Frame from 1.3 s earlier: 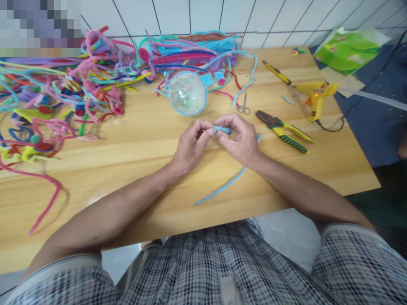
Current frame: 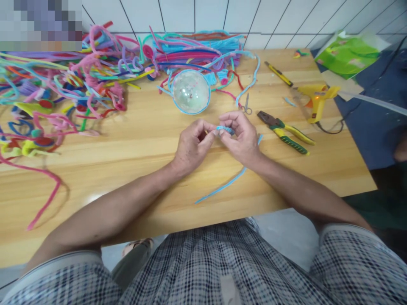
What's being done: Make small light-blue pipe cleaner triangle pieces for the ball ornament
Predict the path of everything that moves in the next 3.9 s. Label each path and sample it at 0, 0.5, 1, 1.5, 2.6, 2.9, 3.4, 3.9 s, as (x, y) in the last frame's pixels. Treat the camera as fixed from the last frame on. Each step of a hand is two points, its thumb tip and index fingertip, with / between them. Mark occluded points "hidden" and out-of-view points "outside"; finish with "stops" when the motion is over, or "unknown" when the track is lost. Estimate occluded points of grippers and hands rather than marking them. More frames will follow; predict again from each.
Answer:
light-blue pipe cleaner triangle piece: (224, 130) (226, 130) (217, 127) (213, 130) (220, 134) (221, 129) (219, 132) (245, 98)
left hand: (222, 129)/(215, 135) (224, 127)/(215, 135) (212, 117)/(208, 125) (222, 125)/(213, 131) (218, 122)/(226, 139) (224, 130)/(218, 133) (226, 132)/(214, 135) (226, 133)/(221, 142)
right hand: (215, 131)/(217, 120) (216, 131)/(219, 119) (219, 124)/(220, 126) (216, 128)/(218, 131) (222, 118)/(222, 126) (223, 114)/(228, 124) (215, 120)/(222, 126) (250, 88)/(257, 96)

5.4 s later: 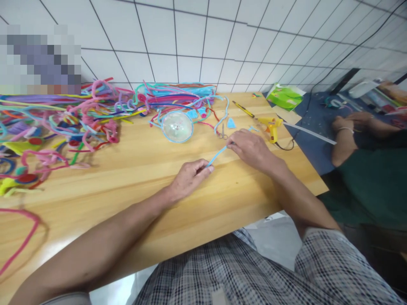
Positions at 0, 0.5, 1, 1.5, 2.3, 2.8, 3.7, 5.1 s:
straight light-blue pipe cleaner: (218, 155) (219, 138) (221, 141) (222, 142) (211, 143) (211, 146) (201, 156) (210, 158)
left hand: (213, 168)/(207, 176) (206, 160)/(200, 173) (209, 158)/(202, 171) (202, 166)/(194, 178) (192, 166)/(189, 177) (192, 168)/(192, 176) (194, 167)/(192, 173) (194, 171)/(195, 175)
right hand: (229, 143)/(227, 148) (210, 153)/(203, 155) (211, 150)/(204, 148) (206, 158)/(203, 159) (228, 136)/(230, 136) (241, 115)/(242, 105) (200, 154)/(196, 147) (204, 168)/(197, 164)

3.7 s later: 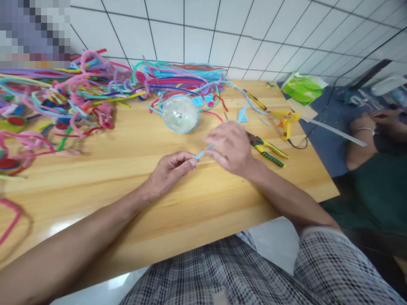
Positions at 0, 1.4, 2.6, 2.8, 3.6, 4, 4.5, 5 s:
light-blue pipe cleaner triangle piece: (242, 116) (242, 116) (203, 156) (201, 155) (199, 150) (199, 150) (199, 151) (199, 153)
straight light-blue pipe cleaner: (206, 150) (217, 152) (219, 158) (218, 155) (211, 152) (218, 154) (217, 156) (216, 158)
left hand: (198, 162)/(195, 169) (196, 166)/(198, 170) (200, 163)/(196, 163) (199, 160)/(195, 161) (194, 157)/(193, 147) (195, 158)/(193, 149) (198, 159)/(194, 152) (196, 159)/(194, 153)
right hand: (205, 147)/(200, 140) (209, 164)/(202, 159) (202, 160)/(209, 158) (202, 162)/(206, 150) (207, 145)/(212, 151) (203, 153)/(201, 154) (204, 154)/(202, 156) (201, 156)/(201, 158)

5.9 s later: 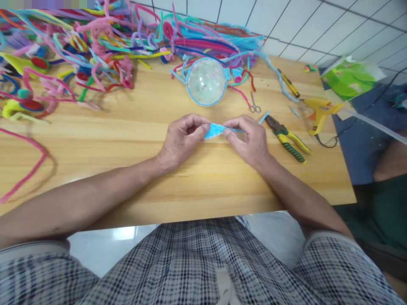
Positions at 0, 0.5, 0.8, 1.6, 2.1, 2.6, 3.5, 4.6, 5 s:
light-blue pipe cleaner triangle piece: (214, 130) (216, 135) (216, 135) (217, 142) (218, 141) (219, 140) (218, 136) (212, 125) (212, 125)
straight light-blue pipe cleaner: (238, 130) (239, 133) (239, 133) (268, 123) (269, 113) (271, 113) (241, 142) (217, 128) (216, 130)
left hand: (212, 125)/(209, 130) (218, 133)/(212, 132) (222, 136)/(213, 131) (226, 146)/(217, 145) (224, 142)/(214, 146) (227, 141)/(216, 147) (222, 137)/(215, 143) (216, 124)/(211, 130) (217, 122)/(210, 130)
right hand: (224, 131)/(223, 131) (224, 132)/(224, 135) (224, 134)/(225, 135) (221, 142)/(219, 144) (223, 135)/(224, 136) (225, 135)/(224, 135) (224, 131)/(223, 134) (217, 123)/(215, 126) (214, 123)/(216, 124)

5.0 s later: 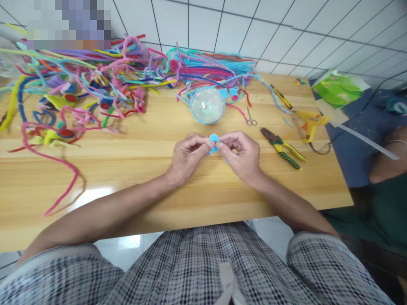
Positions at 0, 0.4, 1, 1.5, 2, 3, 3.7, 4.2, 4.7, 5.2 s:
straight light-blue pipe cleaner: (218, 148) (219, 150) (232, 171) (232, 171) (234, 173) (240, 176) (218, 155) (218, 155) (218, 145) (218, 146)
left hand: (218, 144)/(213, 148) (219, 143)/(212, 147) (217, 142)/(211, 148) (220, 143)/(210, 147) (219, 143)/(211, 148) (221, 147)/(211, 149) (223, 147)/(215, 148) (222, 145)/(214, 148) (212, 131)/(208, 139) (212, 132)/(207, 138)
right hand: (215, 142)/(217, 142) (218, 146)/(214, 143) (218, 146)/(213, 140) (215, 147)/(213, 141) (213, 148)/(213, 143) (218, 149)/(213, 147) stops

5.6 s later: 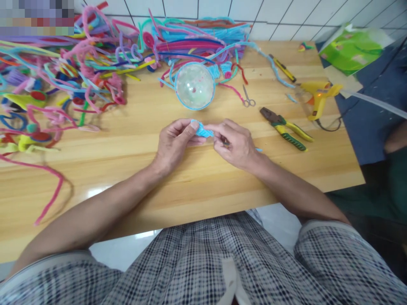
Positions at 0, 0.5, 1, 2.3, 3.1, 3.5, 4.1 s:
straight light-blue pipe cleaner: (258, 151) (257, 152) (208, 138) (209, 135) stops
right hand: (216, 137)/(201, 130) (215, 139)/(200, 132) (214, 140)/(197, 131) (200, 137)/(209, 133) (201, 135)/(209, 132) (202, 134)/(210, 134) (203, 133)/(212, 136)

